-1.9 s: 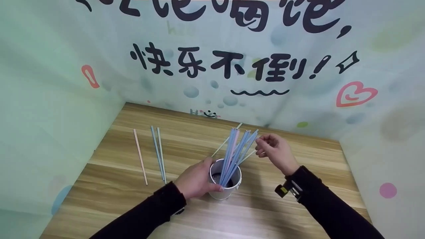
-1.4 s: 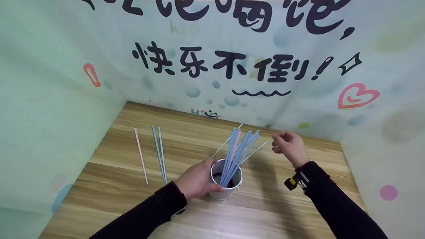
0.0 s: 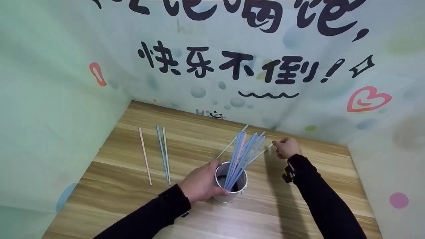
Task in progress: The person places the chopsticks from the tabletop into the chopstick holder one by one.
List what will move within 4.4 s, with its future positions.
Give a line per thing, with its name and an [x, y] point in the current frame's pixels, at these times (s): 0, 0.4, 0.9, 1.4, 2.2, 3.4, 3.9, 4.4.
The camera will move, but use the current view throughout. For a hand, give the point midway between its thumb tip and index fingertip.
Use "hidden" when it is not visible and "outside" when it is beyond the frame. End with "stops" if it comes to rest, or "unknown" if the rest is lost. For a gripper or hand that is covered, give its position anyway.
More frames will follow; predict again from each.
pale green chopstick: [256, 158] [256, 158] [256, 158] [254, 158] [256, 163] [275, 171] [283, 167] [285, 156]
right hand: [274, 140] [271, 142] [269, 144] [268, 145] [270, 144] [281, 139] [292, 131] [298, 120]

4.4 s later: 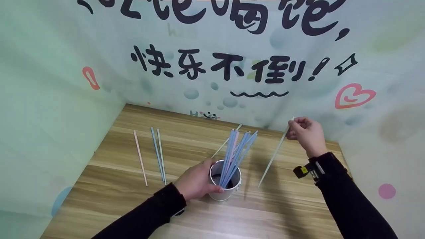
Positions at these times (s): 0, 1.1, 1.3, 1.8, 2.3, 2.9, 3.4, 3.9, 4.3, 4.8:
pale green chopstick: [276, 152] [267, 142] [263, 142] [253, 149] [246, 155] [242, 159] stops
right hand: [288, 118] [284, 109] [280, 109] [271, 116] [263, 126] [256, 133] [251, 138] [255, 137] [261, 134] [262, 133]

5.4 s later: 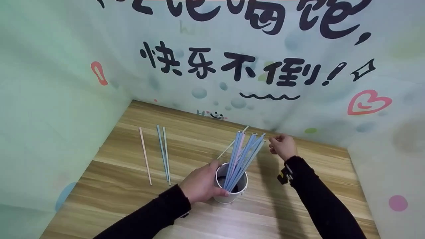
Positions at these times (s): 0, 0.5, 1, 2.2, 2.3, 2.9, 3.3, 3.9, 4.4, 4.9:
blue chopstick: hidden hidden hidden hidden hidden [251, 161] [258, 162] [268, 168] [273, 162] [283, 153]
right hand: [269, 134] [269, 132] [265, 133] [261, 132] [261, 132] [264, 134] [266, 136] [266, 137] [276, 129] [292, 118]

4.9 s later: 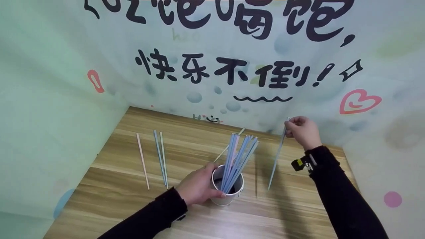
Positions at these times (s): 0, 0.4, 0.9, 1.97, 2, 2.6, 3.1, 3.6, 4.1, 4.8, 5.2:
blue chopstick: [278, 154] [282, 148] [278, 144] [257, 149] [257, 149] [251, 156] [249, 160] [247, 162] [245, 165] stops
right hand: [285, 119] [292, 111] [291, 106] [275, 110] [275, 111] [270, 120] [266, 127] [263, 134] [260, 140] [254, 146] [254, 150]

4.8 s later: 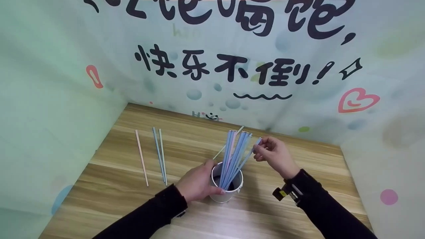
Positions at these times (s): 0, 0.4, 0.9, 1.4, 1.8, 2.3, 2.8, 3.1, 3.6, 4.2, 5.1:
right hand: [254, 143] [254, 147] [259, 145] [257, 143] [254, 136] [254, 132] [254, 132] [252, 133] [250, 132] [252, 133] [255, 136]

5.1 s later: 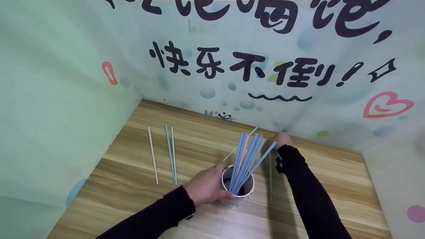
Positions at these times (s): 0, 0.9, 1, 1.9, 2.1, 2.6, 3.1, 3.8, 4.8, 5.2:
blue chopstick: [271, 170] [283, 162] [285, 160] [288, 151] [284, 150] [274, 154] [267, 157] [261, 165] [257, 169] [257, 169]
right hand: [269, 138] [292, 124] [295, 123] [308, 111] [305, 110] [297, 113] [291, 120] [281, 135] [269, 150] [275, 152]

